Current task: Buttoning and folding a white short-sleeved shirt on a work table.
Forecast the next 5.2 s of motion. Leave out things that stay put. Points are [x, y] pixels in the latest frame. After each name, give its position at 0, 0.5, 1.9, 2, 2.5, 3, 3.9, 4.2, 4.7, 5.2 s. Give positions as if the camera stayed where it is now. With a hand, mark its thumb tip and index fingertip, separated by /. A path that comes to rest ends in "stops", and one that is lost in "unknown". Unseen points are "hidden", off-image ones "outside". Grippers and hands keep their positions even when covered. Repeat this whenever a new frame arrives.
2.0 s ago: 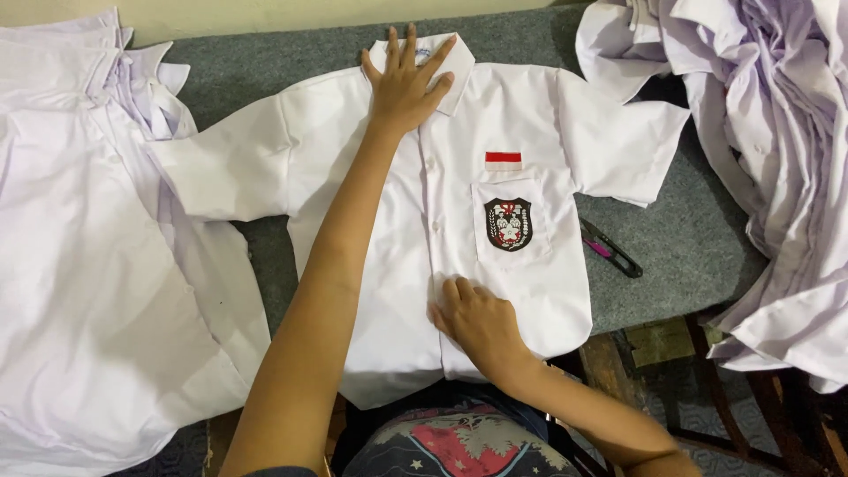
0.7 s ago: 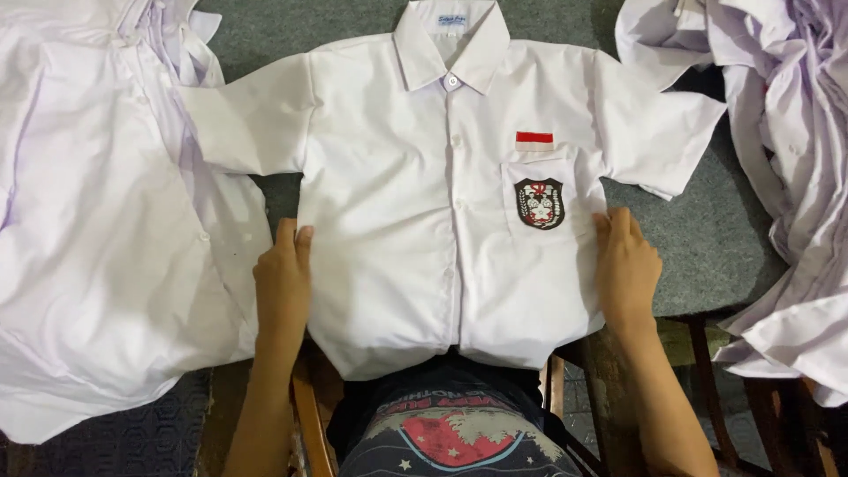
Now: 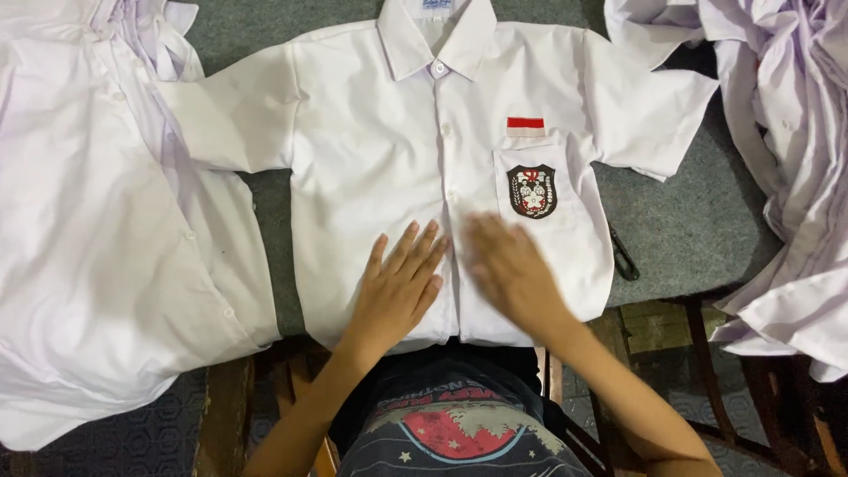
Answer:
white short-sleeved shirt with pocket badge: [449, 183] [446, 183] [444, 146] [442, 147] [443, 161] stops
left hand: [438, 278]/[450, 241] [362, 129]/[361, 107] [404, 88]/[400, 86] [429, 159]/[425, 157] [439, 208]/[429, 204] [437, 202]/[435, 201] [444, 196]/[447, 196] stops
right hand: [473, 267]/[464, 229] [516, 125]/[510, 116] [494, 67]/[496, 58] [465, 142]/[472, 148] [455, 215]/[465, 208] [455, 207]/[464, 208] [458, 199]/[458, 199] [458, 199]/[460, 200] [459, 195]/[456, 196] [459, 200]/[457, 192]

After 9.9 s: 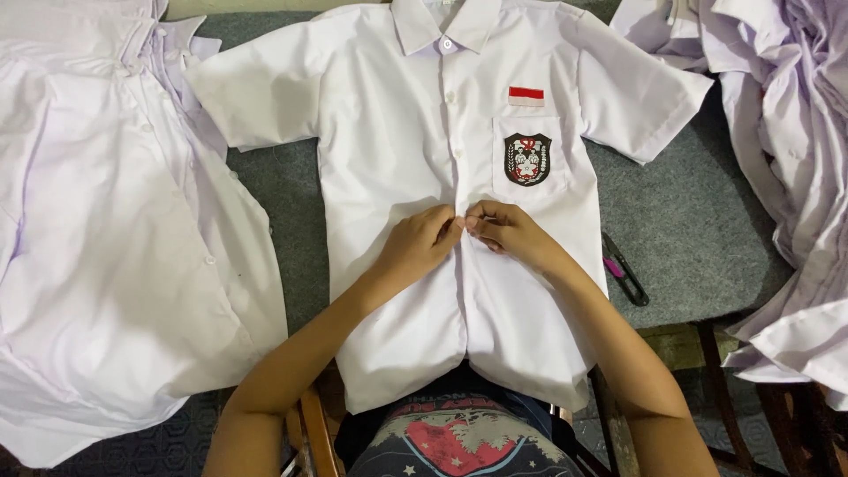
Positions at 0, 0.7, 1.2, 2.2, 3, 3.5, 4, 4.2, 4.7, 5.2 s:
white short-sleeved shirt with pocket badge: [458, 186] [457, 184] [458, 189] [460, 197] [460, 149] [458, 145] [460, 152] [457, 156] [457, 162] [457, 164]
left hand: [462, 220]/[450, 234] [413, 248]/[406, 246] [346, 278]/[334, 279] [356, 205]/[324, 188] [322, 80]/[327, 81] [353, 141]/[335, 112] [417, 206]/[434, 172] [417, 246]/[427, 210] [422, 376]/[439, 365] [334, 357]/[369, 335]
right hand: [466, 222]/[468, 232] [514, 224]/[517, 216] [591, 254]/[606, 253] [564, 179]/[591, 168] [594, 62]/[601, 73] [546, 109]/[576, 86] [445, 393]/[433, 365] [484, 336]/[466, 321] [502, 345]/[492, 339] [458, 361]/[432, 341]

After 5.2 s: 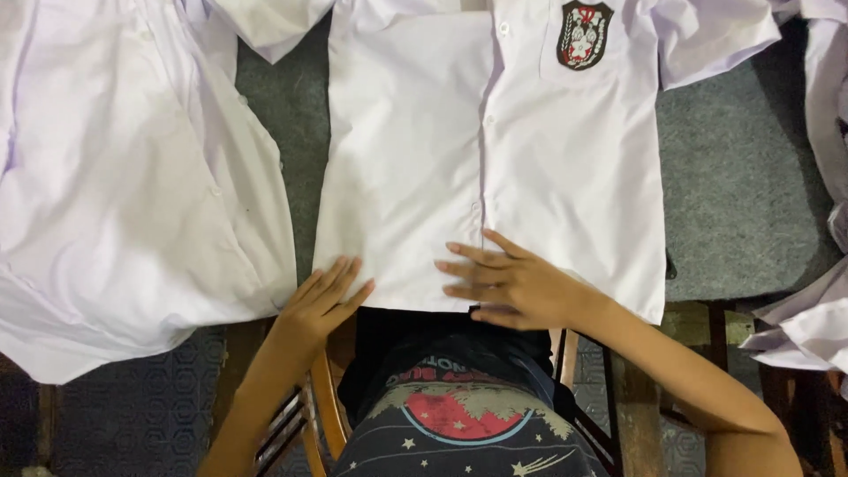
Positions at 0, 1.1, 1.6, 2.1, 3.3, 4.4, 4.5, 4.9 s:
left hand: [338, 302]/[376, 282] [463, 341]/[482, 301] [460, 215]/[454, 209] [474, 218]/[464, 215] [471, 212]/[476, 213] [464, 202]/[474, 218] [464, 206]/[473, 218] [481, 200]/[495, 185]
right hand: [467, 317]/[442, 294] [469, 311]/[469, 251] [475, 221]/[496, 214] [484, 225]/[494, 218] [492, 211]/[489, 201] [477, 218]/[490, 210] [478, 217]/[492, 210] [486, 218]/[502, 205]

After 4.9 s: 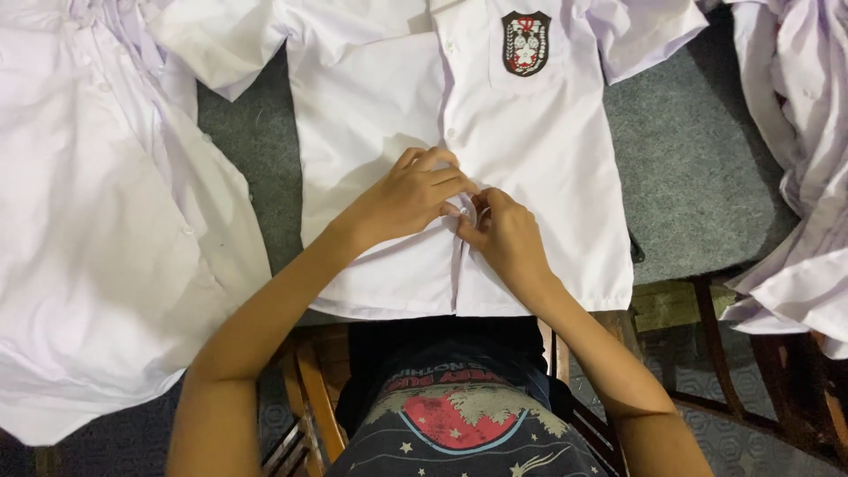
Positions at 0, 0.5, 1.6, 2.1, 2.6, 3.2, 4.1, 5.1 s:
left hand: [456, 206]/[467, 190] [471, 198]/[458, 195] [468, 194]/[454, 201] [472, 200]/[465, 201] [466, 192]/[459, 207] [470, 204]/[461, 209] [460, 210]/[450, 222] [446, 196]/[442, 225]
right hand: [463, 223]/[477, 209] [470, 208]/[478, 204] [471, 213]/[482, 227] [469, 217]/[480, 224] [477, 211]/[471, 215] [469, 217]/[474, 224] [461, 209]/[462, 214] [462, 207]/[455, 215]

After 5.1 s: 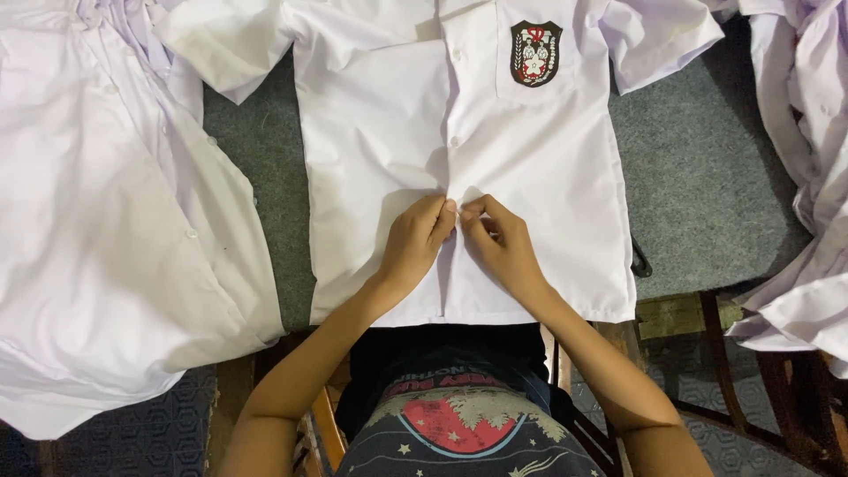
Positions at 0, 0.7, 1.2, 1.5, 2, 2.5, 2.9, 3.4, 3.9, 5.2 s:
white short-sleeved shirt with pocket badge: [456, 118] [457, 119] [457, 118] [458, 133] [461, 149] [462, 145] [462, 140] [459, 143] [459, 145] [453, 155]
left hand: [451, 202]/[446, 231] [461, 217]/[447, 229] [423, 334]/[440, 273] [402, 335]/[433, 307] [421, 277]/[420, 267] [469, 111]/[448, 126] [452, 63]/[429, 87] [462, 48]/[473, 21] [395, 207]/[399, 164] [354, 322]/[340, 335]
right hand: [467, 214]/[460, 221] [471, 206]/[465, 225] [486, 341]/[480, 258] [560, 328]/[488, 300] [471, 312]/[500, 300] [482, 303]/[481, 306] [457, 241]/[464, 234] [442, 263]/[436, 220] [486, 217]/[482, 174] [440, 133]/[435, 90]

